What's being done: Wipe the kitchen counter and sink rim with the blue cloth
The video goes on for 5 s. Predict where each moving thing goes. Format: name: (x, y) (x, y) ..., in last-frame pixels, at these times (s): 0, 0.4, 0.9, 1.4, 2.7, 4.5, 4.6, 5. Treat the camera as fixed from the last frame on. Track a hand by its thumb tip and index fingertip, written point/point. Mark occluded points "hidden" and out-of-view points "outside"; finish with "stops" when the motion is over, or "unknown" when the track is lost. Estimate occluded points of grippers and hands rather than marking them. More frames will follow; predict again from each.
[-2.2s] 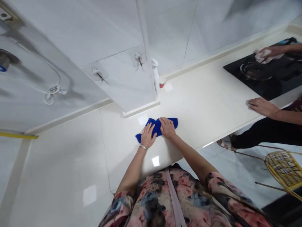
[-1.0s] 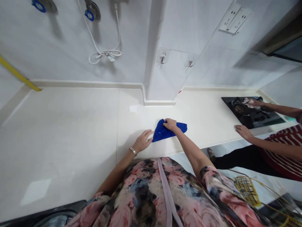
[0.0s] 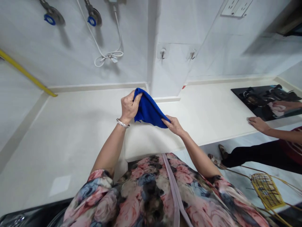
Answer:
blue cloth: (149, 110) (152, 103) (153, 132) (152, 128) (181, 115) (139, 96) (138, 97) (121, 107)
left hand: (142, 93)/(143, 94) (138, 88)/(137, 93) (140, 141)/(135, 145) (142, 127)/(142, 120) (115, 114)/(109, 109) (115, 115)/(109, 110) (115, 116)/(109, 110) (112, 116)/(109, 110)
right hand: (162, 119)/(160, 119) (179, 100)/(174, 97) (173, 141)/(169, 141) (161, 123)/(161, 116) (175, 110)/(184, 108) (130, 95)/(136, 92) (127, 96)/(132, 91) (116, 111)/(111, 104)

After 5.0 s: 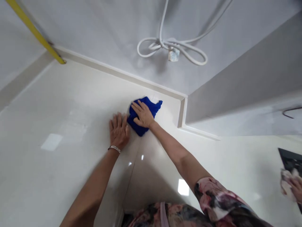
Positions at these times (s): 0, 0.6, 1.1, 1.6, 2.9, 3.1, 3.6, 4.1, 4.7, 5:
blue cloth: (143, 115) (161, 152) (169, 110) (168, 106) (166, 109) (169, 107) (149, 124) (169, 174) (164, 122) (159, 107)
right hand: (134, 119)/(132, 106) (153, 152)/(152, 139) (166, 107)/(172, 101) (166, 103)/(172, 98) (162, 107)/(170, 100) (163, 104)/(170, 97) (143, 127)/(141, 114) (163, 177)/(160, 161) (158, 122)/(162, 110) (151, 108)/(153, 97)

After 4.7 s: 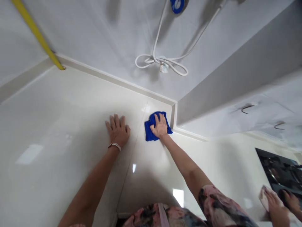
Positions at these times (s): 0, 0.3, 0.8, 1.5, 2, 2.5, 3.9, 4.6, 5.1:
blue cloth: (157, 126) (152, 112) (142, 150) (187, 189) (167, 160) (139, 179) (158, 146) (125, 104) (36, 136)
left hand: (127, 127)/(123, 117) (126, 127)/(122, 118) (124, 126)/(122, 117) (122, 139)/(121, 127) (102, 157)/(101, 143) (102, 157)/(100, 143) (100, 157)/(100, 143) (101, 159)/(101, 145) unknown
right hand: (152, 125)/(155, 115) (145, 113)/(147, 103) (137, 156)/(130, 146) (182, 186)/(183, 173) (159, 158)/(166, 147) (138, 180)/(136, 167) (148, 145)/(153, 134) (110, 103)/(116, 96) (9, 160)/(4, 141)

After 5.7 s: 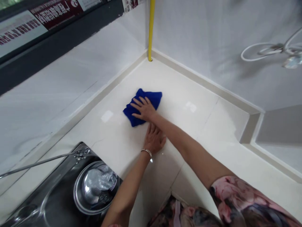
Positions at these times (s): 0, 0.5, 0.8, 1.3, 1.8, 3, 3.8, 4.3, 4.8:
blue cloth: (142, 106) (188, 144) (195, 179) (222, 152) (170, 163) (132, 117) (105, 118) (103, 137) (127, 171)
left hand: (165, 138)/(165, 127) (160, 133)/(160, 122) (163, 134)/(161, 123) outside/(127, 211) outside outside outside outside outside
right hand: (134, 115)/(131, 105) (179, 151)/(173, 141) (185, 187)/(179, 174) (207, 150)/(208, 137) (155, 169)/(158, 153) (122, 126)/(121, 115) (88, 125)/(94, 113) (98, 151)/(89, 145) (127, 186)/(122, 181)

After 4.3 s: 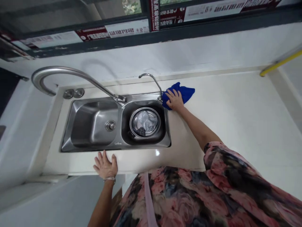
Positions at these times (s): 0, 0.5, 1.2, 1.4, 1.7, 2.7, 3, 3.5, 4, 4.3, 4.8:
blue cloth: (177, 96) (176, 127) (179, 155) (151, 156) (129, 158) (188, 130) (177, 104) (175, 85) (181, 100) (184, 111) (177, 112)
left hand: (113, 154)/(103, 151) (114, 156)/(105, 151) (115, 155)/(106, 151) (115, 156)/(107, 151) (112, 157)/(106, 151) (109, 156)/(106, 150) (109, 156)/(105, 151) stops
right hand: (168, 101)/(165, 93) (168, 134)/(165, 129) (172, 165)/(166, 154) (146, 167)/(140, 154) (124, 170)/(119, 158) (182, 137)/(177, 127) (173, 112)/(167, 104) (169, 90)/(166, 83) (173, 101)/(174, 93) (177, 114)/(177, 105) (178, 110)/(177, 113)

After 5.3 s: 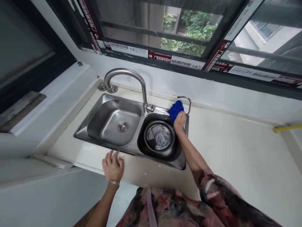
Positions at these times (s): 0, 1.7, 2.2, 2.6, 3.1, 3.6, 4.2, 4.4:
blue cloth: (176, 110) (150, 100) (173, 109) (159, 104) (166, 107) (170, 111) (148, 117) (142, 121)
right hand: (179, 112)/(174, 111) (145, 102)/(142, 99) (170, 108)/(169, 103) (154, 105)/(153, 100) (161, 110)/(160, 102) (164, 112)/(166, 105) (144, 122)/(147, 114) (139, 130)/(139, 121)

